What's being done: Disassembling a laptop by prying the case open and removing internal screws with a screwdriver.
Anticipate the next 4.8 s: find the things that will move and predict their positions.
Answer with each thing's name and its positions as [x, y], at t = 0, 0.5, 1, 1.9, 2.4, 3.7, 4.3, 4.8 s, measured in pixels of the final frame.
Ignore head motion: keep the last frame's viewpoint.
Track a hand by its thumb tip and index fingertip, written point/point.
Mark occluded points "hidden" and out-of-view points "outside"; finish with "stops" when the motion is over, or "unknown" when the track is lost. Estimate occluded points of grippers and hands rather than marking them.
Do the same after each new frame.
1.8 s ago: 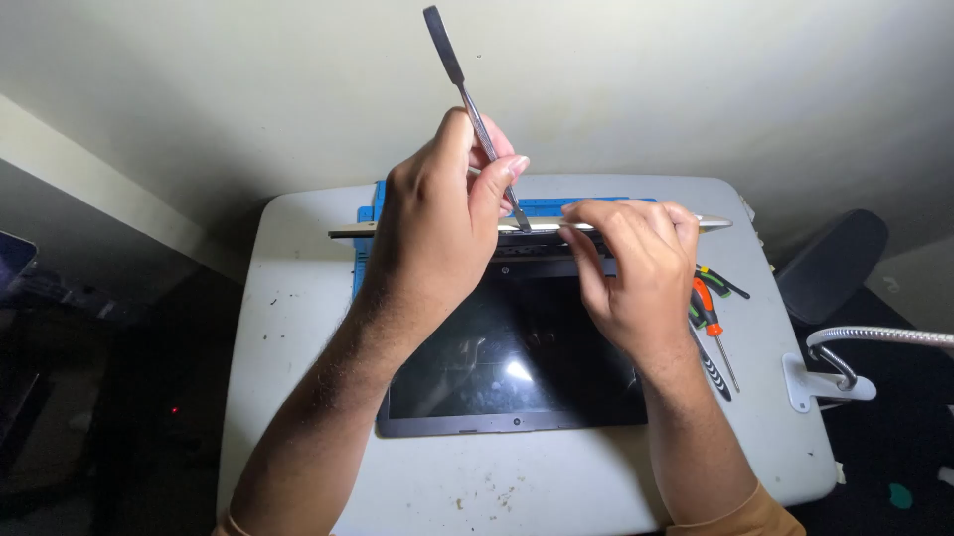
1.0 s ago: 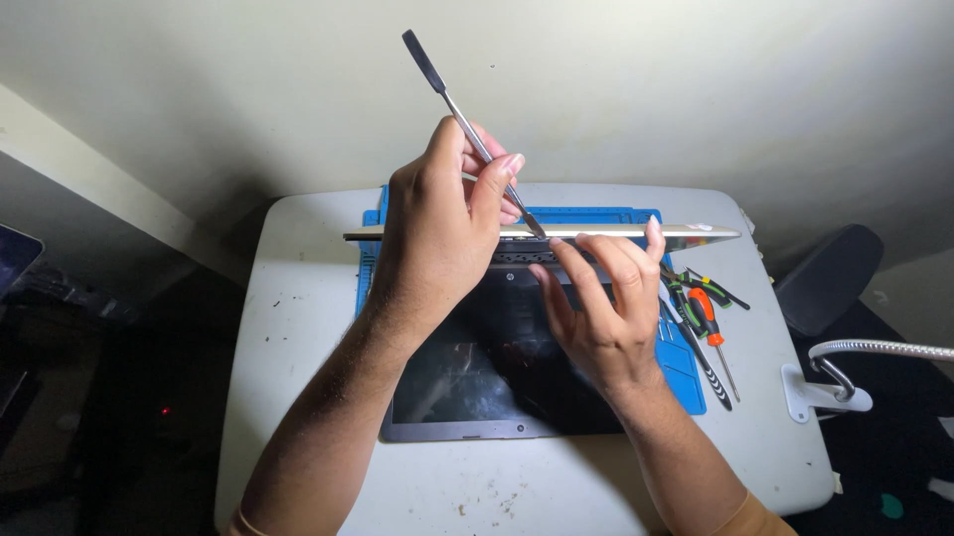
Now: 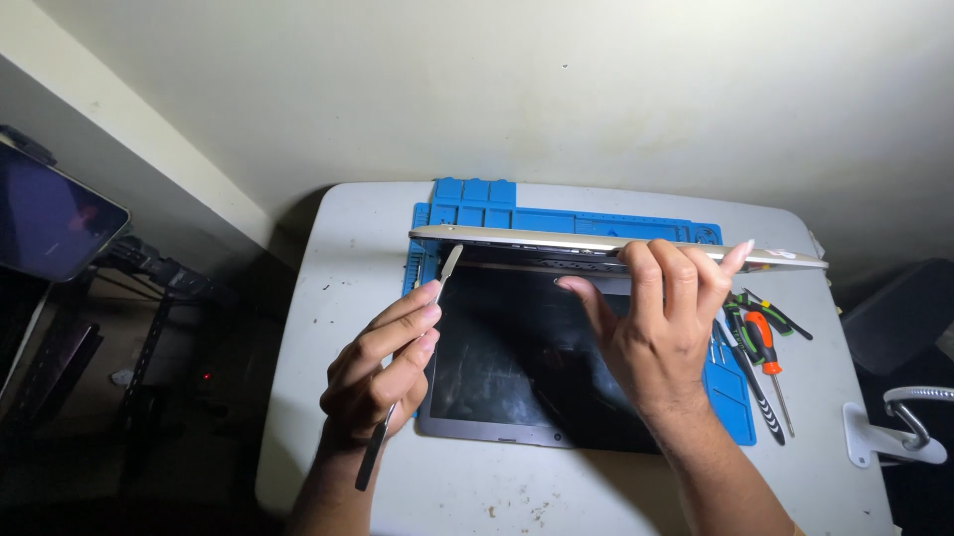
metal pry tool: [402, 365] [378, 354] [360, 307] [356, 196] [357, 195] [383, 350] [322, 263] [414, 351]
laptop: [566, 328] [561, 327] [559, 325] [551, 332] [527, 347] [501, 339] [506, 347] [504, 340]
silver laptop bottom cover: [611, 244] [613, 244] [611, 245] [602, 243] [593, 252] [558, 246] [570, 252] [565, 241]
left hand: [430, 331]/[430, 348] [400, 327]/[403, 338] [385, 279]/[390, 278] [373, 212]/[390, 221] [372, 214]/[387, 220] [401, 307]/[396, 317] [349, 257]/[341, 258] [430, 305]/[417, 309]
right hand: [562, 282]/[627, 248] [560, 283]/[626, 250] [558, 285]/[627, 252] [538, 282]/[600, 249] [449, 304]/[466, 245] [435, 313]/[473, 239] [437, 316]/[475, 241] [452, 313]/[475, 232]

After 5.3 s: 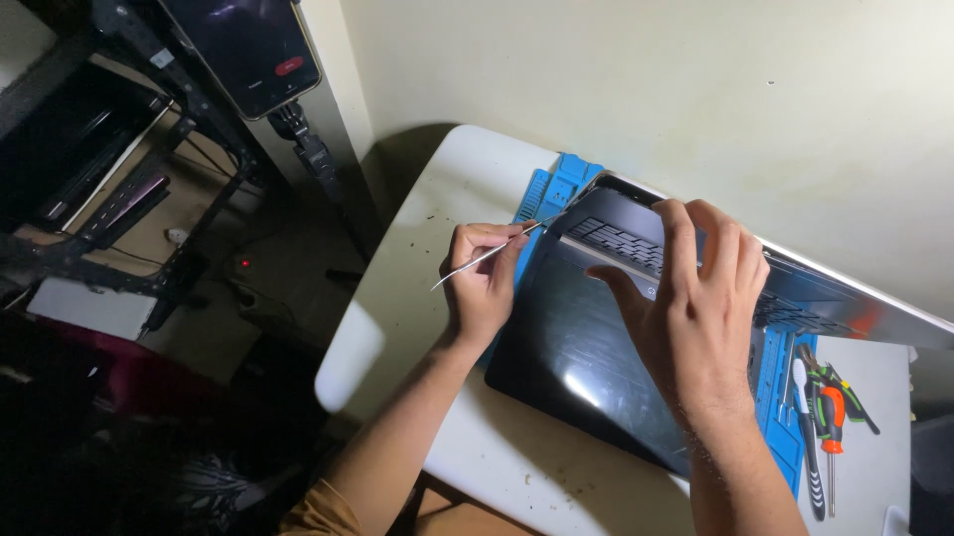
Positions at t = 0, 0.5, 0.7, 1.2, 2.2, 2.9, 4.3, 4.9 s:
metal pry tool: [492, 252] [487, 244] [488, 242] [489, 209] [482, 217] [488, 217] [496, 258] [493, 233]
laptop: [641, 313] [636, 311] [636, 314] [629, 315] [622, 312] [629, 314] stops
left hand: [520, 240]/[507, 243] [522, 233]/[507, 235] [523, 236]/[508, 234] [518, 208]/[500, 210] [509, 211]/[494, 216] [510, 213]/[491, 216] [530, 243]/[510, 257] [528, 228]/[501, 238]

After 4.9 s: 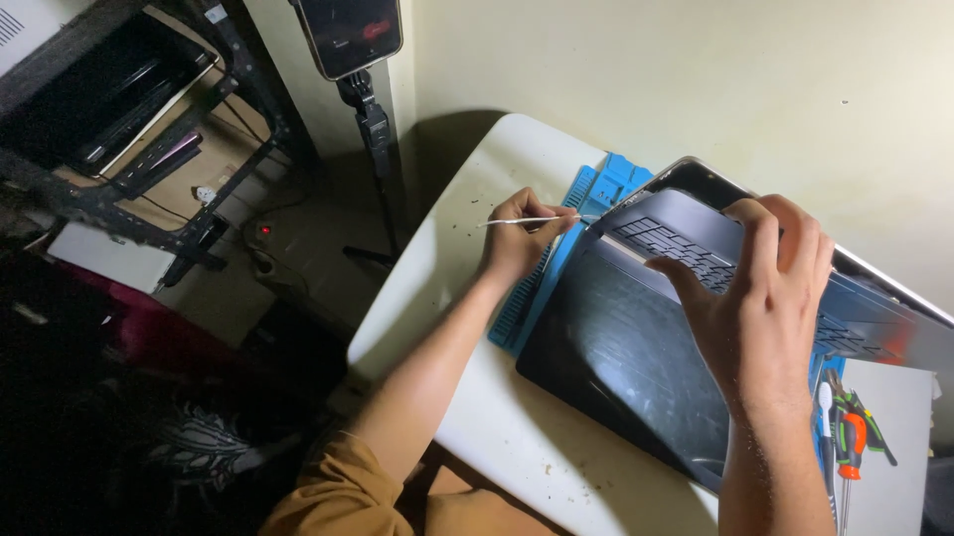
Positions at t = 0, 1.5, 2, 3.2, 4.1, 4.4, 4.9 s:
metal pry tool: [537, 219] [539, 228] [541, 186] [660, 274] [725, 247] stops
laptop: [677, 313] [672, 309] [681, 313] [789, 367] [825, 372] [819, 367] [809, 365]
silver laptop bottom cover: [823, 244] [819, 242] [832, 242] [819, 271] [859, 275] [852, 270] [843, 272]
left hand: [573, 217]/[544, 224] [571, 223]/[558, 231] [568, 192]/[558, 190] [719, 249]/[729, 240] [788, 267]/[777, 251] [786, 259]/[783, 248] [789, 269]/[776, 253]
right hand: [652, 257]/[731, 211] [665, 250]/[730, 212] [682, 239]/[736, 211] [797, 294]/[829, 288] [885, 325]/[938, 339] [881, 321]/[941, 339] [863, 325]/[926, 346]

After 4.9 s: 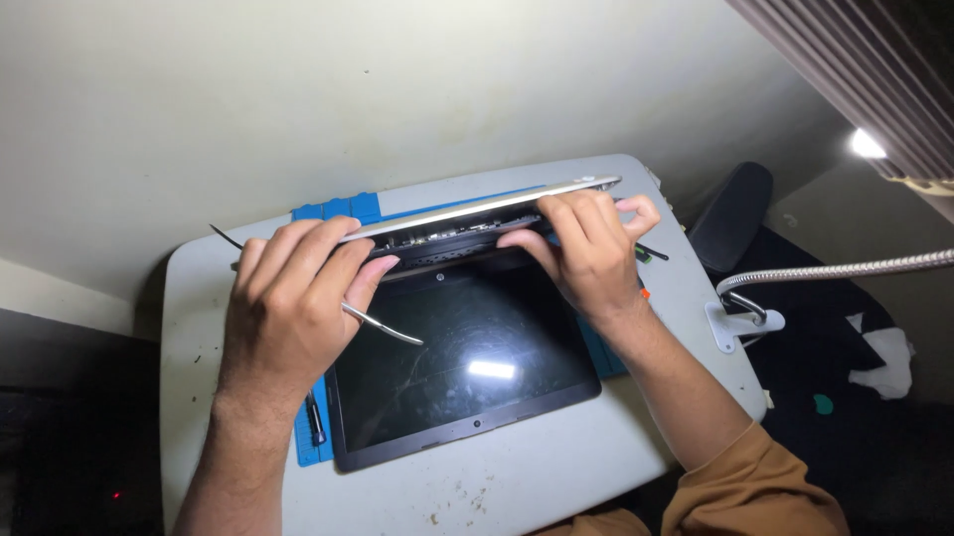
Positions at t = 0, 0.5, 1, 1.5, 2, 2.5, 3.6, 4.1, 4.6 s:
metal pry tool: [317, 290] [324, 342] [362, 463] [394, 505] [395, 509] [358, 416] hidden hidden hidden
laptop: [453, 320] [466, 332] [458, 340] [454, 342] [456, 349] stops
silver laptop bottom cover: [435, 217] [456, 256] [457, 321] [452, 335] [452, 338] [442, 291] [427, 205] [414, 131] [421, 139]
left hand: [390, 253]/[365, 253] [392, 296]/[374, 305] [417, 420]/[409, 410] [424, 463]/[418, 438] [426, 467]/[418, 449] [401, 367]/[390, 341] [280, 238]/[282, 249] [257, 157]/[261, 161] [290, 162]/[291, 165]
right hand: [497, 234]/[543, 215] [568, 269]/[580, 252] [599, 365]/[589, 363] [568, 465]/[574, 395] [570, 464]/[582, 394] [604, 299]/[619, 278] [565, 195]/[559, 186] [557, 134]/[559, 113] [550, 140]/[552, 122]

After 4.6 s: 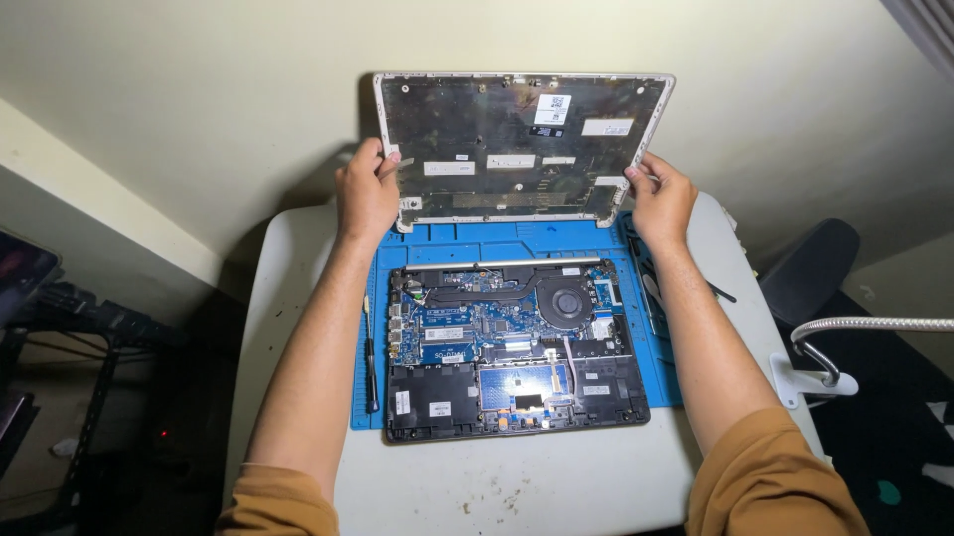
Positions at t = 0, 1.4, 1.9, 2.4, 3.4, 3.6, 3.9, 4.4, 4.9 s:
metal pry tool: hidden hidden hidden hidden [546, 247] [605, 239] [633, 242] [644, 291] [617, 297]
right hand: [634, 168]/[638, 152] [552, 237]/[552, 232] [565, 232]/[560, 225] [552, 240]/[553, 229] [585, 279]/[580, 274] [638, 252]/[636, 248] [660, 283]/[658, 275] [649, 347]/[652, 338] [642, 349]/[650, 340]

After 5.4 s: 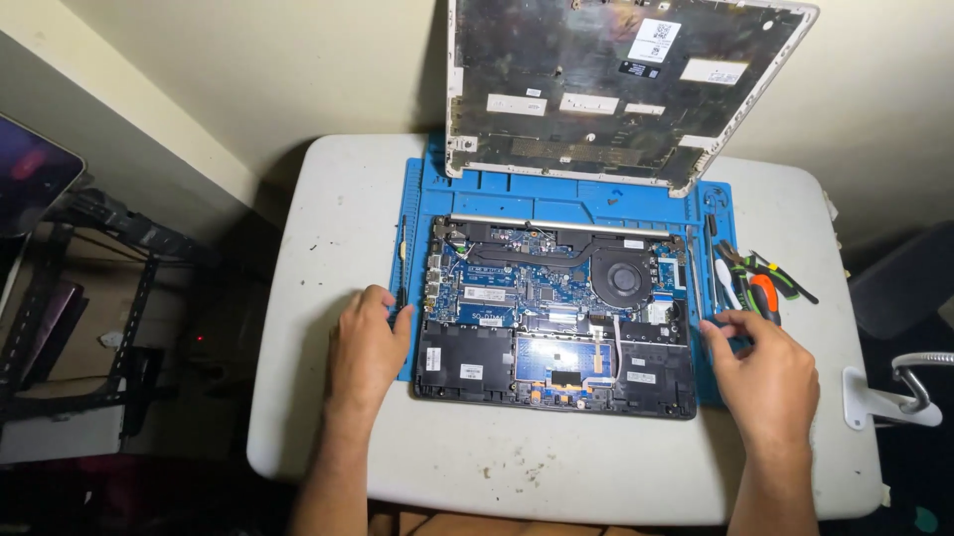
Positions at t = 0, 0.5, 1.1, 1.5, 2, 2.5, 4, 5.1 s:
dark-handled precision screwdriver: [401, 283] [342, 252] [441, 221] [412, 174] [399, 176] [410, 173] [425, 170] hidden
left hand: [407, 306]/[390, 303] [348, 281]/[356, 271] [437, 219]/[454, 214] [401, 167]/[413, 168] [387, 165]/[399, 167] [399, 162]/[420, 169] [433, 164]/[428, 157] [428, 183]/[434, 161]
right hand: [704, 326]/[715, 323] [674, 279]/[680, 273] [654, 285]/[658, 276] [654, 287]/[656, 279] [649, 291]/[651, 282] [649, 291]/[650, 281] [646, 291]/[646, 282] [658, 285]/[647, 286]

